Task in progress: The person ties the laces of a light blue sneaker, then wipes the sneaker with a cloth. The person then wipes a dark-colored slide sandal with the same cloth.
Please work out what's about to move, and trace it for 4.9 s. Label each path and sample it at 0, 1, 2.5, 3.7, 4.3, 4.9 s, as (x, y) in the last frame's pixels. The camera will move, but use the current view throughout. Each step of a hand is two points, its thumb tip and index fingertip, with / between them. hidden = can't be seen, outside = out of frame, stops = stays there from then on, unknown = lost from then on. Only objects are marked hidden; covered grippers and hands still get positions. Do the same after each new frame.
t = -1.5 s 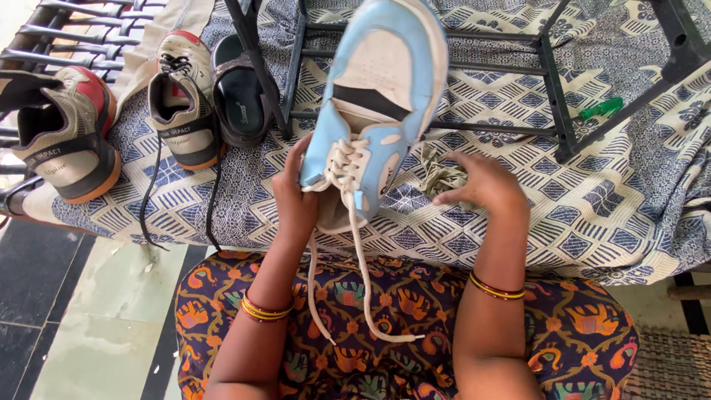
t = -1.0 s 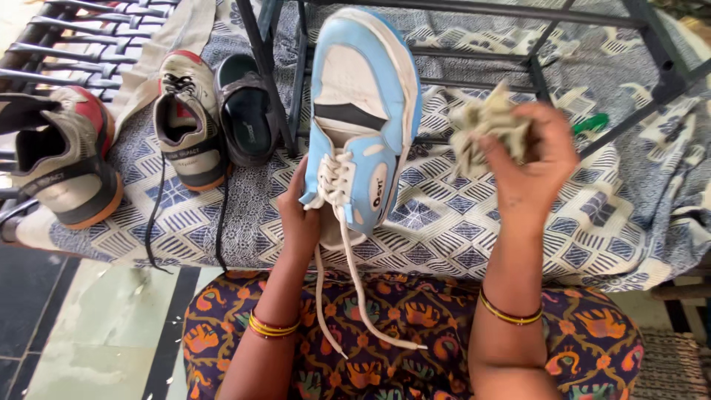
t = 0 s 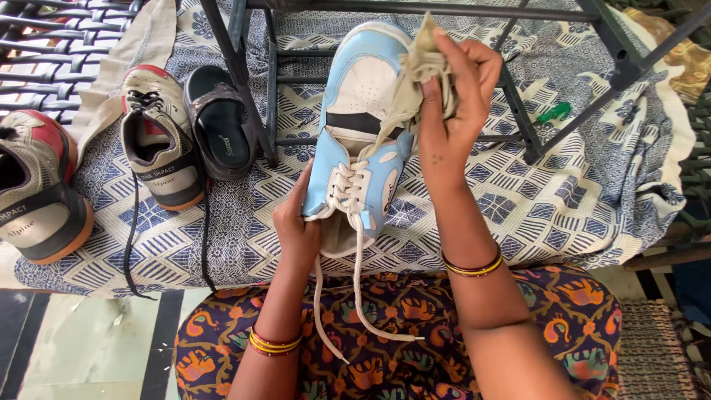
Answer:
light blue sneaker with long white laces: (358, 139) (347, 136) (360, 123) (372, 155) (358, 135) (356, 160)
crumpled beige cloth: (420, 80) (373, 224) (404, 186) hidden (410, 178) (423, 184)
left hand: (318, 197)/(308, 160) (325, 201)/(303, 168) (329, 194)/(310, 159) (326, 208)/(322, 170) (323, 203)/(318, 173) (313, 204)/(306, 184)
right hand: (428, 81)/(438, 48) (366, 212)/(364, 197) (399, 176)/(408, 162) unknown

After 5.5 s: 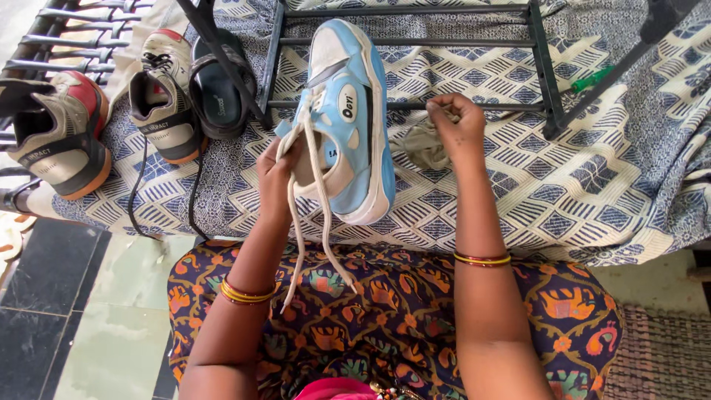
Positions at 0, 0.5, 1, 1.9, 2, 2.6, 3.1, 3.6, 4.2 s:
light blue sneaker with long white laces: (344, 122) (309, 108) (332, 167) (321, 170) (320, 173) (312, 164) (318, 172) (307, 164) (327, 177)
crumpled beige cloth: (425, 142) (407, 141) stops
left hand: (296, 148)/(303, 133) (281, 135)/(280, 109) (311, 164)/(319, 130) (281, 176)/(295, 164) (280, 177)/(292, 168) (306, 179)/(315, 162) (304, 168)/(302, 138) (302, 172)/(308, 131) (302, 167)/(305, 149)
right hand: (427, 105)/(429, 103) (367, 117)/(383, 98) (329, 152)/(341, 124) (373, 177)/(357, 162) (378, 167)/(369, 152) (280, 195)/(271, 179) (316, 170)/(319, 148) (293, 204)/(289, 182) (338, 121)/(348, 84)

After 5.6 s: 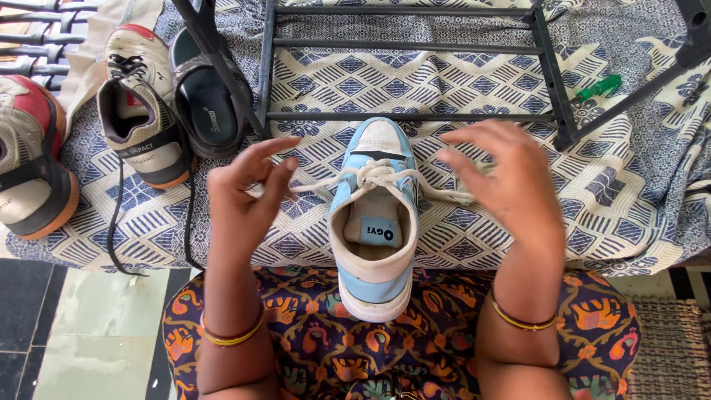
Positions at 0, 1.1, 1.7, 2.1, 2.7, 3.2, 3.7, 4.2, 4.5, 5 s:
left hand: (302, 164)/(302, 143) (317, 188)/(317, 202) (319, 172)/(345, 170) (339, 182)/(358, 169) (357, 197)/(364, 183) (356, 182)/(344, 165) (366, 202)/(360, 178) (355, 198)/(365, 166) (356, 199)/(368, 163) (354, 200)/(354, 185)
right hand: (439, 161)/(449, 142) (439, 195)/(433, 195) (420, 173)/(398, 168) (392, 198)/(374, 189) (381, 196)/(380, 170) (367, 200)/(367, 187) (376, 188)/(376, 176) (372, 188)/(373, 178) (374, 183)/(378, 173) (369, 171)/(368, 170)

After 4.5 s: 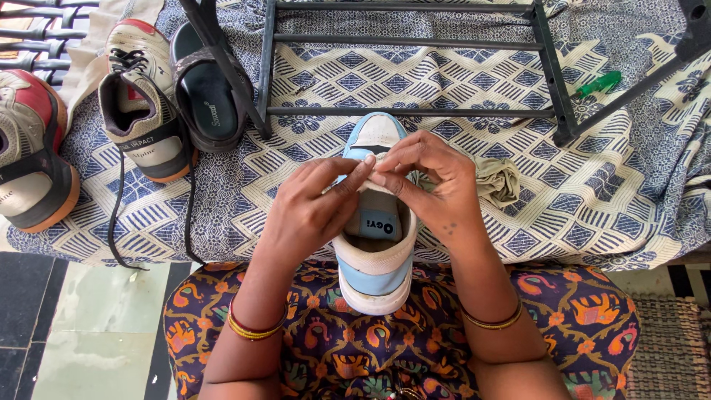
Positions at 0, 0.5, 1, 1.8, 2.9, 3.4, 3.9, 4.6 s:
light blue sneaker with long white laces: (375, 214) (375, 214) (374, 215) (378, 216) (457, 218) (334, 51) (317, 44) (328, 49)
left hand: (358, 195)/(372, 159) (356, 196)/(357, 180) (347, 172)/(346, 164) (308, 254)/(323, 253) (273, 215)/(272, 186) (275, 215)/(270, 172) (285, 195)/(273, 159) (302, 159)/(302, 151)
right hand: (377, 179)/(382, 169) (372, 167)/(370, 165) (382, 172)/(373, 160) (423, 122)/(436, 108) (525, 150)/(538, 154) (316, 60)/(335, 58) (302, 63)/(321, 26) (332, 78)/(354, 50)

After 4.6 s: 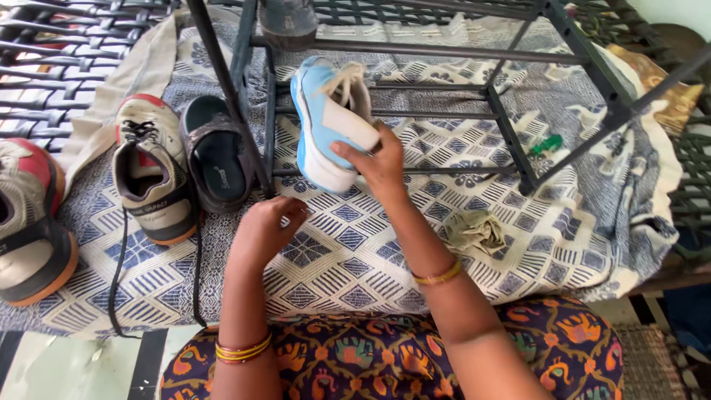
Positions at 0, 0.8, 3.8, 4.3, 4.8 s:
light blue sneaker with long white laces: (331, 124) (546, 29) hidden outside outside
light blue sneaker with short laces: hidden hidden outside (294, 176) (293, 198)
left hand: (305, 214)/(304, 207) (311, 207)/(311, 197) (306, 191)/(306, 176) (259, 204)/(315, 161) (257, 201)/(306, 177)
right hand: (336, 147)/(350, 125) (493, 153)/(556, 175) outside (377, 265)/(341, 297) (360, 333)/(336, 348)

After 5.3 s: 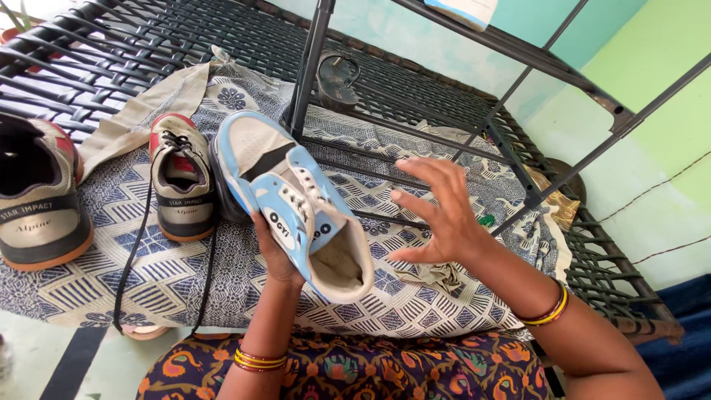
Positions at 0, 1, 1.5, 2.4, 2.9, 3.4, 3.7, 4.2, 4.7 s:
crumpled beige cloth: (438, 276) (438, 276) (438, 276) (438, 276) (445, 256) (378, 254) (372, 249) (391, 259) (460, 206)
light blue sneaker with short laces: (291, 202) (444, 164) hidden hidden hidden hidden hidden hidden hidden
dark slide sandal: (226, 194) (226, 194) (226, 194) (226, 194) (226, 194) (280, 169) (258, 166) (449, 232) (485, 218)
left hand: (253, 214)/(290, 187) (336, 231)/(351, 195) (224, 247)/(238, 226) (240, 244)/(245, 245) (224, 196)/(224, 183) (203, 164)/(202, 136) (175, 143)/(171, 131) (281, 227)/(293, 206) (339, 242)/(347, 223)
right hand: (392, 270)/(393, 207) (445, 289)/(462, 267) unknown

